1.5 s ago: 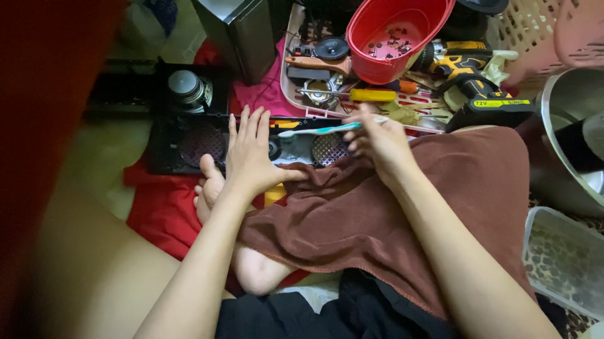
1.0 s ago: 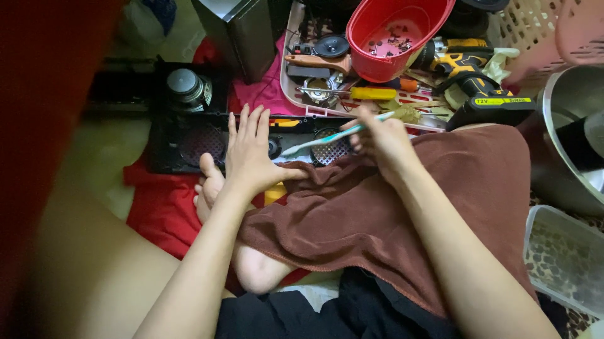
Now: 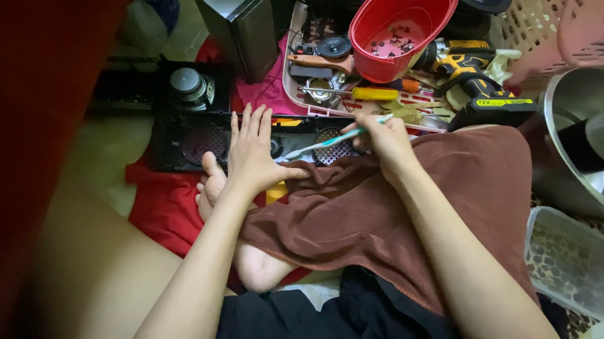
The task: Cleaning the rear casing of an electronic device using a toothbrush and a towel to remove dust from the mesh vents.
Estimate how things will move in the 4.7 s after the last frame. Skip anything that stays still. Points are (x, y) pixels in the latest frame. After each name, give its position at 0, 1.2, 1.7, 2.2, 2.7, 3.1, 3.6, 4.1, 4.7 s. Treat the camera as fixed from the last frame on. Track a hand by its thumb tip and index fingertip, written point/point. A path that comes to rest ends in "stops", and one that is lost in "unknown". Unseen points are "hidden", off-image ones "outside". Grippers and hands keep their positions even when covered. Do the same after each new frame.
teal and white toothbrush: (337, 138) (324, 141) (330, 138) (330, 131) (337, 132) (333, 133) (346, 127) (329, 137) (344, 130)
right hand: (358, 116)/(349, 125) (338, 124)/(341, 142) (347, 116)/(346, 127) (349, 107)/(345, 119) (358, 103)/(355, 118) (355, 104)/(353, 118) (372, 104)/(371, 116) (349, 110)/(347, 122) (366, 108)/(364, 119)

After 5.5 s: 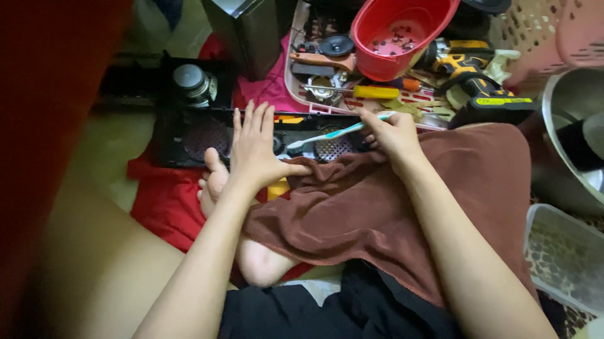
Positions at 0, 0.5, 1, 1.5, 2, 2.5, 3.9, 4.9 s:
teal and white toothbrush: (340, 132) (332, 137) (332, 133) (337, 124) (340, 123) (335, 128) (338, 122) (321, 134)
right hand: (362, 111)/(366, 130) (349, 123)/(360, 135) (347, 118)/(358, 125) (353, 111)/(362, 121) (356, 108)/(365, 119) (351, 111)/(362, 127) (361, 103)/(366, 122) (335, 138)/(336, 130)

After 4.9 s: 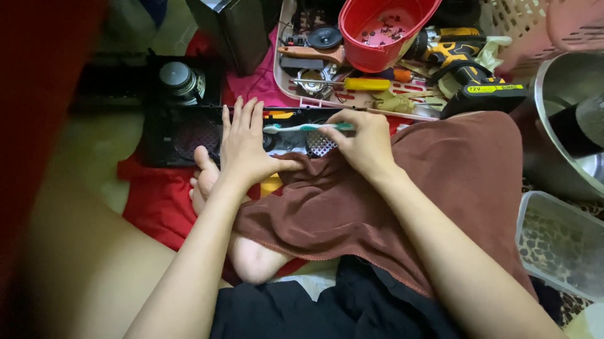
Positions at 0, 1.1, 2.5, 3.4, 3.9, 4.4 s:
teal and white toothbrush: (311, 127) (326, 130) (320, 136) (332, 128) (327, 126) (326, 127)
right hand: (325, 131)/(326, 122) (343, 130)/(348, 118) (337, 107)/(343, 126) (352, 100)/(355, 117) (347, 99)/(348, 116) (345, 100)/(344, 115)

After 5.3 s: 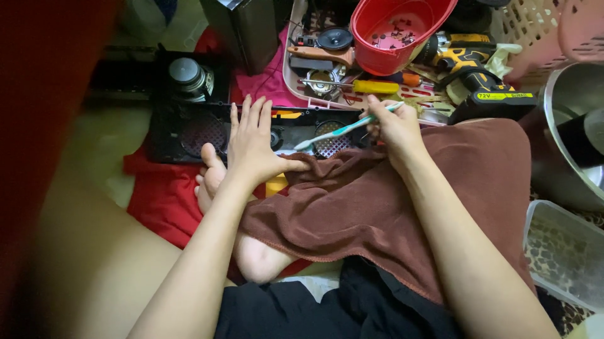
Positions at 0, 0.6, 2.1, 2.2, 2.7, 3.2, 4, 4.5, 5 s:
teal and white toothbrush: (348, 127) (337, 131) (339, 130) (330, 132) (330, 135) (330, 134) (330, 131) (351, 124) (354, 126)
right hand: (372, 95)/(370, 112) (360, 102)/(362, 117) (360, 108)/(369, 130) (352, 111)/(360, 134) (356, 116)/(361, 136) (350, 119)/(359, 140) (345, 115)/(355, 139) (372, 106)/(374, 120) (368, 106)/(371, 122)

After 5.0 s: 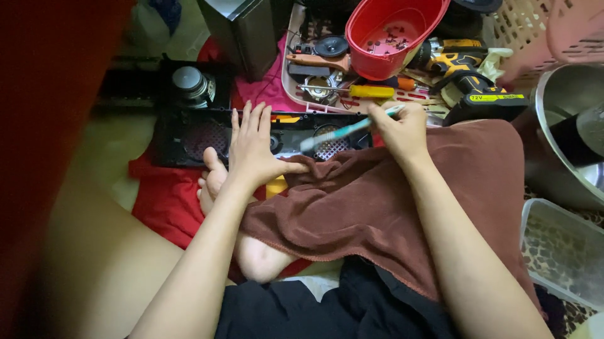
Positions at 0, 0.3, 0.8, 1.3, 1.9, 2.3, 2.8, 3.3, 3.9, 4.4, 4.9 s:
teal and white toothbrush: (352, 128) (370, 124) (365, 134) (354, 142) (334, 148) (348, 138) (337, 151) (347, 137) (338, 146) (338, 141) (343, 140)
black plastic casing with mesh vents: (263, 139) (263, 139) (262, 138) (253, 139) (229, 147) stops
left hand: (303, 168)/(271, 106) (303, 168)/(271, 106) (302, 166)/(271, 105) (292, 171)/(262, 109) (313, 187)/(291, 106) (315, 184)/(291, 105) (314, 183)/(292, 108) (313, 183)/(291, 108) (313, 180)/(284, 107) stops
right hand: (365, 108)/(369, 124) (393, 102)/(394, 114) (385, 134)/(389, 131) (369, 141)/(371, 138) (346, 149)/(353, 144) (360, 140)/(366, 136) (350, 157)/(351, 145) (361, 140)/(365, 136) (352, 150)/(355, 143) (352, 146)/(355, 140) (357, 143)/(361, 137)

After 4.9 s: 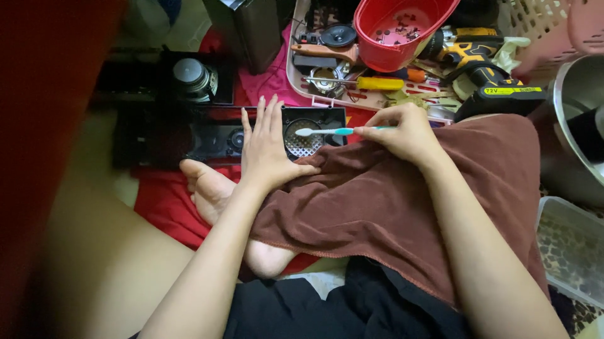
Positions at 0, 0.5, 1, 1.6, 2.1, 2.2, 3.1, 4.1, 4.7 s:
teal and white toothbrush: (344, 131) (340, 140) (346, 127) (336, 129) (341, 129) (349, 123) (368, 120) (339, 128) (335, 131)
right hand: (359, 134)/(364, 127) (355, 147)/(359, 138) (360, 129)/(363, 116) (337, 111)/(334, 125) (342, 111)/(341, 127) (352, 102)/(348, 119) (367, 95)/(365, 117) (346, 113)/(339, 122) (340, 124)/(335, 134)

